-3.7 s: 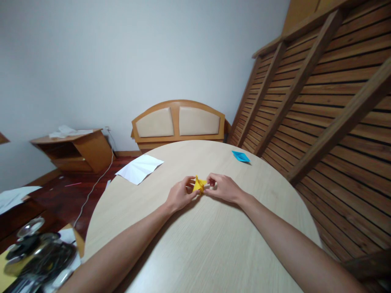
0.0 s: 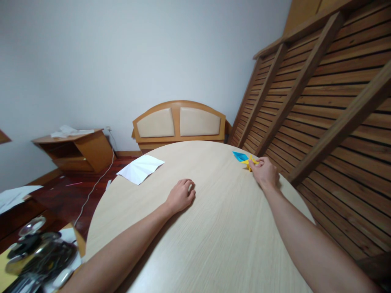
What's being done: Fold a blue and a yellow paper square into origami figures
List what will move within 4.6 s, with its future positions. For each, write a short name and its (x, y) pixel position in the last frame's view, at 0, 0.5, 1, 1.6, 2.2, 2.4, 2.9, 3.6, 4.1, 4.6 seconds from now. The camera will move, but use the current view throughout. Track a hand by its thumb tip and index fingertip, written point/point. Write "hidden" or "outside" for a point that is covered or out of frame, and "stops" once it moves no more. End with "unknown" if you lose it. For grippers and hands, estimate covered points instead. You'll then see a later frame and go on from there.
white paper sheet: (141, 169) (141, 169) (152, 167) (196, 189) (204, 187) (204, 188) (196, 179) (196, 178) (195, 177) (191, 176)
left hand: (194, 190)/(195, 186) (172, 177)/(169, 169) (171, 177)/(166, 178) (199, 193)/(205, 192) (196, 194)/(197, 188) (195, 195)/(196, 183) (193, 191)/(189, 184) (193, 193)/(195, 193) (194, 192)/(193, 193) (190, 194)/(193, 191)
right hand: (250, 161)/(256, 162) (208, 187)/(207, 175) (207, 190)/(206, 178) (210, 184)/(208, 178) (196, 198)/(193, 185) (200, 200)/(197, 184) (197, 200)/(193, 192) (203, 195)/(198, 190) (201, 197)/(197, 191) (207, 189)/(204, 190)

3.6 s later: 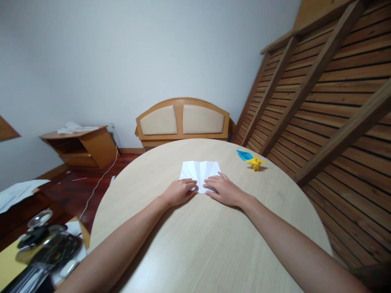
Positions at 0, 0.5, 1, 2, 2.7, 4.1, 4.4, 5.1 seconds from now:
left hand: (197, 192)/(198, 191) (198, 190)/(196, 191) (193, 192)/(196, 189) (196, 185)/(192, 191) (191, 187)/(197, 189) (200, 198)/(201, 182) (200, 199)/(201, 183) (202, 204)/(206, 188)
right hand: (206, 193)/(202, 189) (205, 196)/(201, 189) (210, 188)/(207, 189) (208, 186)/(210, 188) (205, 196)/(201, 189) (226, 185)/(215, 187) (225, 190)/(216, 192) (211, 183)/(210, 182)

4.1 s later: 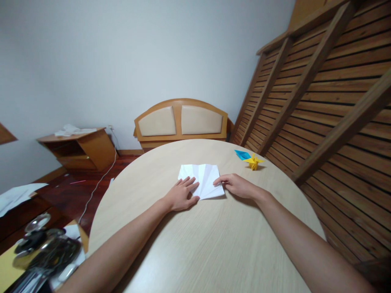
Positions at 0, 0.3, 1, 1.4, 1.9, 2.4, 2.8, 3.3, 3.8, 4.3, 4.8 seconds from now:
left hand: (199, 199)/(199, 183) (199, 199)/(200, 183) (200, 204)/(204, 188) (201, 202)/(205, 190) (201, 203)/(209, 195) stops
right hand: (224, 185)/(213, 186) (223, 190)/(214, 191) (209, 183)/(208, 182) (208, 185)/(207, 182) (209, 191)/(207, 184) (209, 189)/(210, 176) (208, 192)/(205, 178) (207, 194)/(202, 184) (206, 194)/(201, 184) (206, 195)/(203, 181) (208, 190)/(204, 180)

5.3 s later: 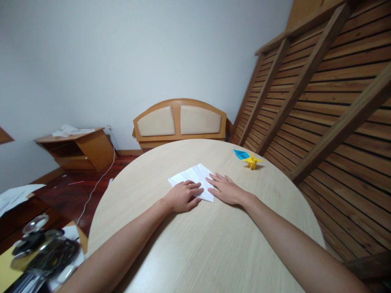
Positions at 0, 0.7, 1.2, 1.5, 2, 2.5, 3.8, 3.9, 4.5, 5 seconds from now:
left hand: (200, 200)/(206, 192) (201, 198)/(205, 192) (201, 198)/(204, 194) (201, 197)/(204, 192) (200, 198)/(202, 195) (199, 197)/(201, 195) (196, 191)/(197, 188) (196, 191)/(198, 186) (196, 192)/(194, 193) (198, 194)/(203, 190)
right hand: (208, 189)/(205, 179) (207, 195)/(201, 184) (207, 192)/(202, 185) (206, 194)/(201, 190) (207, 191)/(201, 188) (208, 195)/(204, 194) (207, 195)/(202, 192) (207, 196)/(202, 193) (207, 193)/(203, 193) (208, 191)/(203, 190)

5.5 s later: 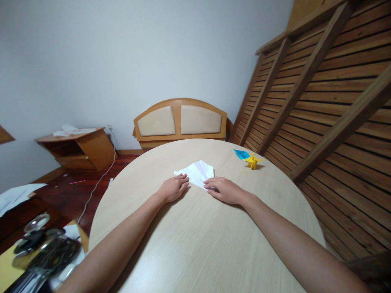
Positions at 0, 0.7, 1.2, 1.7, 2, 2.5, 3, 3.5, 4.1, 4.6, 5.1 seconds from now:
left hand: (188, 184)/(190, 181) (192, 186)/(194, 185) (198, 191)/(201, 189) (198, 192)/(199, 188) (199, 194)/(199, 186) (200, 197)/(199, 187) (200, 197)/(203, 181) (202, 195)/(203, 186) (201, 198)/(203, 187) stops

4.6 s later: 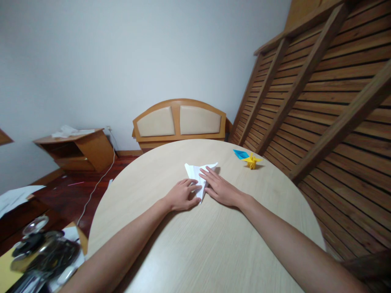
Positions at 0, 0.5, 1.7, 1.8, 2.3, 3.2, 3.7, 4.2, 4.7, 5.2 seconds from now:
left hand: (200, 200)/(203, 188) (201, 201)/(203, 187) (201, 200)/(204, 187) (201, 200)/(204, 187) (202, 201)/(206, 190) (204, 198)/(208, 191) (204, 198)/(210, 192) (203, 197)/(209, 192) (201, 196)/(207, 192) (202, 196)/(204, 194)
right hand: (205, 189)/(197, 176) (204, 191)/(201, 173) (203, 195)/(201, 183) (205, 193)/(201, 183) (215, 191)/(210, 193) (221, 189)/(213, 193) (219, 189)/(213, 191) (213, 187)/(212, 190) (207, 191)/(202, 182) (205, 191)/(201, 177)

